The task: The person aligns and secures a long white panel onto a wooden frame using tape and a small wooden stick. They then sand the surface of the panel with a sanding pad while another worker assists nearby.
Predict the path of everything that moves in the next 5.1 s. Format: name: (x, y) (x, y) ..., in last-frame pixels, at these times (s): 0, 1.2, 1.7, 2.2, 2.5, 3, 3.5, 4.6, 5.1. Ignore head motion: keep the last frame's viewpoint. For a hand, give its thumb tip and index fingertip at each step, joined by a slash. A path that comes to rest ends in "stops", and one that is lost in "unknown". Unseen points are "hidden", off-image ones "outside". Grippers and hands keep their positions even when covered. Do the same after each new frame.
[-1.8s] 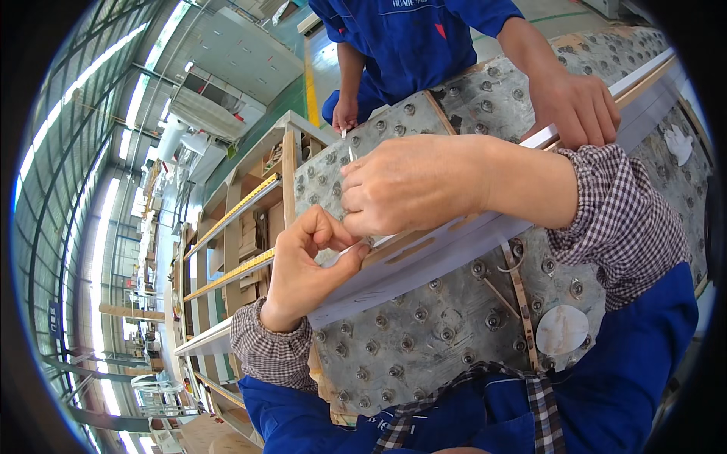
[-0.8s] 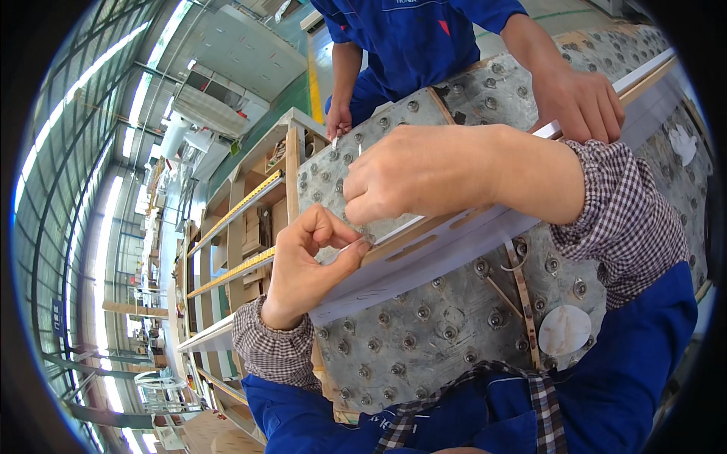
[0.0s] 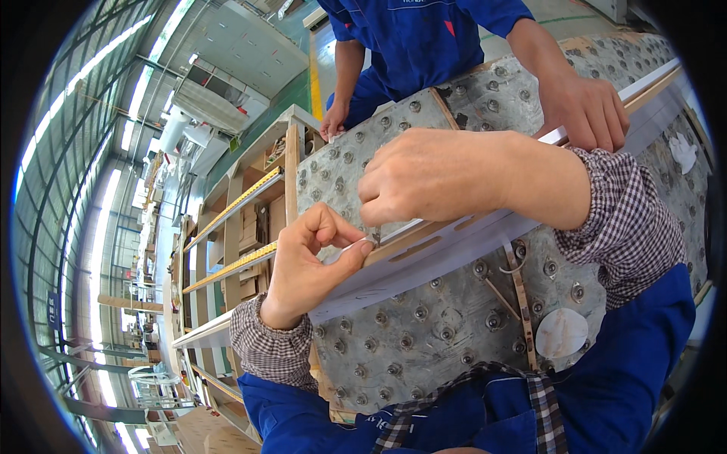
metal utility knife blade: (378, 233) (391, 234) (393, 234) (395, 230) (396, 231) (393, 231) stops
left hand: (367, 247)/(322, 246) (361, 245)/(330, 244) (361, 244)/(331, 244) (358, 246)/(333, 243) (357, 240)/(328, 243) (353, 236)/(328, 245) stops
right hand: (400, 210)/(395, 203) (408, 223)/(418, 204) (414, 225)/(423, 204) (421, 219)/(422, 207) (421, 219)/(424, 206) (416, 224)/(424, 212) (416, 225)/(414, 217) stops

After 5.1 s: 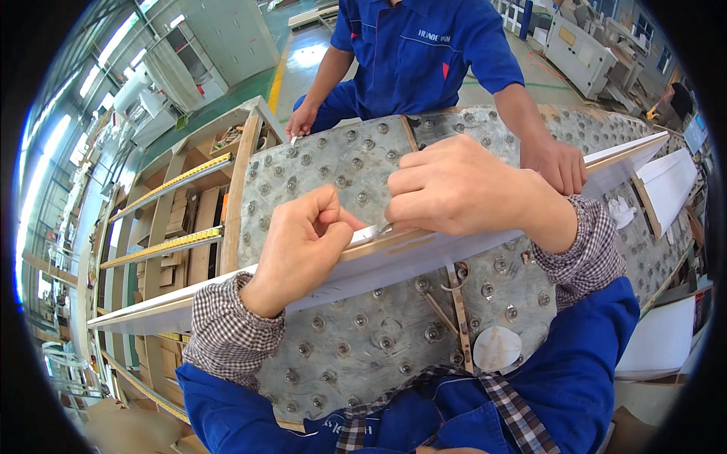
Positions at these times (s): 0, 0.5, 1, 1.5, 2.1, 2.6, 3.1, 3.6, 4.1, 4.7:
metal utility knife blade: (387, 228) (389, 236) (391, 232) (404, 183) (402, 180) (397, 169) (396, 165) (384, 204) (357, 210) (352, 216)
left hand: (340, 224)/(320, 231) (335, 243)/(323, 249) (337, 239)/(327, 246) (380, 231)/(337, 221) (376, 219)/(337, 216) (377, 221)/(343, 214) (365, 220)/(347, 204) (336, 235)/(318, 216) (338, 237)/(311, 210) (336, 235)/(306, 210)
right hand: (408, 224)/(416, 214) (419, 226)/(422, 218) (424, 227)/(429, 220) (417, 190)/(421, 179) (421, 184)/(421, 174) (417, 175)/(411, 164) (415, 168)/(409, 159) (401, 184)/(393, 183) (368, 198)/(361, 204) (362, 202)/(357, 207)

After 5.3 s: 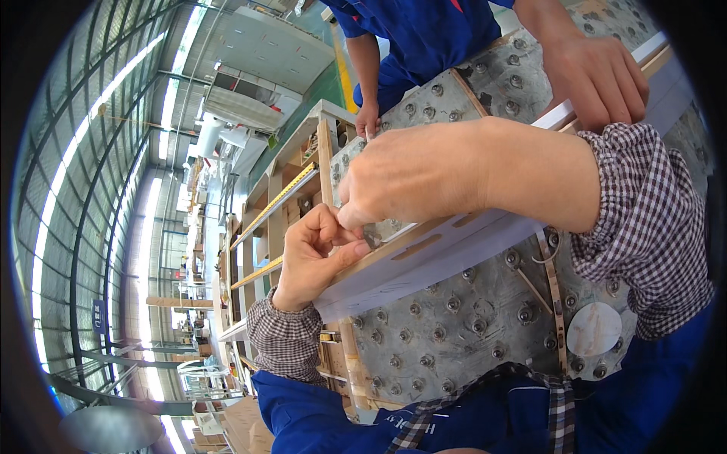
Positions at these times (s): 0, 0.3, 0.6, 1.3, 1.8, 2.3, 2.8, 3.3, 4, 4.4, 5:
metal utility knife blade: (370, 233) (374, 237) (382, 231) (370, 236) (379, 220) (376, 215) (395, 220) (402, 214) (393, 218) (382, 224) (404, 208)
left hand: (365, 247)/(326, 244) (364, 250)/(325, 247) (366, 247)/(324, 247) (364, 249)/(323, 249) (366, 246)/(326, 246) (361, 238)/(368, 234) (377, 220)/(381, 213) (383, 218)/(395, 225) (379, 219)/(389, 231) (372, 219)/(380, 231) (371, 210)/(387, 216)
right hand: (382, 215)/(376, 214) (384, 211)/(379, 208) (396, 197)/(391, 195) (385, 203)/(379, 201) (403, 192)/(394, 187) (385, 209)/(387, 197) (406, 213)/(412, 202) (407, 205)/(416, 199) (400, 211)/(411, 205) (390, 220)/(400, 214) (406, 199)/(420, 193)

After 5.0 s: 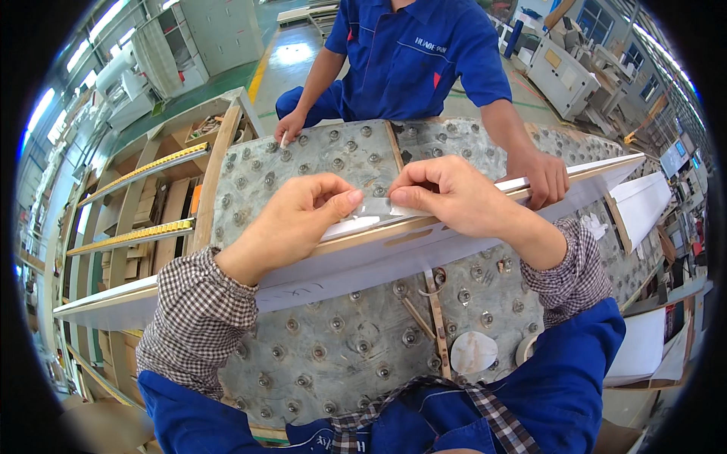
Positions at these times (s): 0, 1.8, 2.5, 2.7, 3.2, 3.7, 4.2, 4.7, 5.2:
metal utility knife blade: (381, 207) (365, 168) (388, 160) (388, 160) (383, 164) (382, 168) (378, 189) (372, 208) (372, 211)
left hand: (361, 196)/(355, 209) (334, 187)/(332, 188) (370, 226)/(382, 220) (364, 231)/(374, 223) (348, 227)/(354, 215) (359, 224)/(353, 222) (310, 193)/(309, 194) (356, 201)/(348, 218) (356, 204)/(343, 224)
right hand: (395, 198)/(396, 199) (382, 177)/(384, 181) (408, 161)/(406, 172) (408, 162)/(406, 172) (401, 165)/(403, 173) (402, 168)/(406, 177) (398, 189)/(395, 192) (385, 201)/(385, 202) (388, 207)/(386, 205)

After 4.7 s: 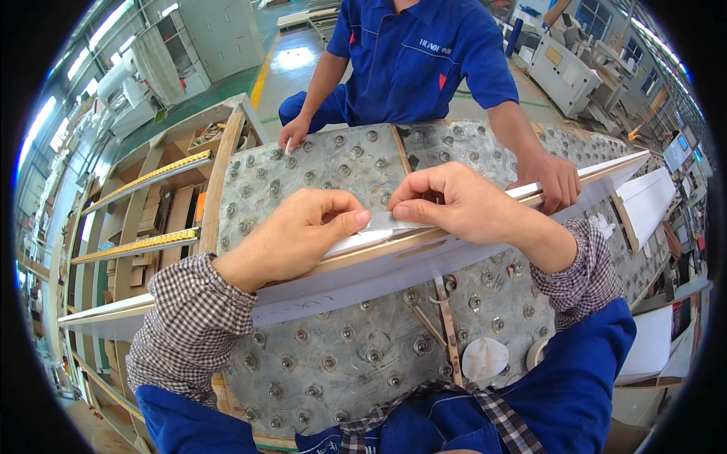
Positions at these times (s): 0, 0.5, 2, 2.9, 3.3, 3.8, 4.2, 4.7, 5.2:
metal utility knife blade: (384, 220) (384, 223) (376, 227) (386, 228) (391, 226) (401, 231) (410, 224) (404, 223) (398, 225)
left hand: (367, 213)/(359, 230) (368, 217)/(354, 237) (358, 224)/(347, 240) (333, 204)/(354, 198) (324, 200)/(347, 193) (331, 204)/(351, 198) (331, 208)/(352, 198) (332, 207)/(350, 204) (332, 207)/(349, 206)
right hand: (398, 213)/(396, 213) (401, 219)/(398, 216) (399, 228)/(401, 224) (398, 225)/(411, 217) (405, 223)/(416, 208) (418, 231)/(430, 216) (426, 228)/(442, 214) (419, 229)/(434, 215) (411, 229)/(426, 216)

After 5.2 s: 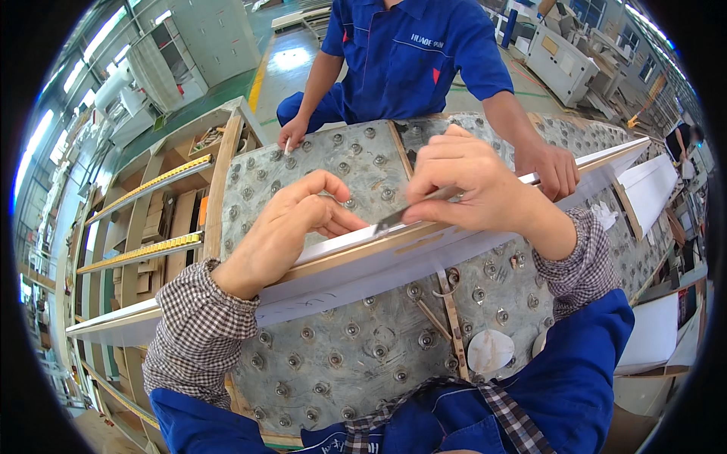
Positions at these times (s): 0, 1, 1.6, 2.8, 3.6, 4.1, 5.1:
metal utility knife blade: (394, 219) (403, 165) (399, 171) (422, 184) (407, 305) (453, 278) (411, 225)
left hand: (328, 205)/(345, 203) (309, 287)/(322, 262) (348, 278)/(356, 252) (300, 234)/(304, 224) (400, 313)/(397, 298) (360, 362)/(335, 366) (332, 279)/(294, 292)
right hand: (408, 223)/(422, 209) (418, 169)/(431, 174) (417, 175)/(428, 179) (420, 188)/(435, 180) (413, 314)/(421, 306) (458, 294)/(468, 285) (429, 229)/(432, 220)

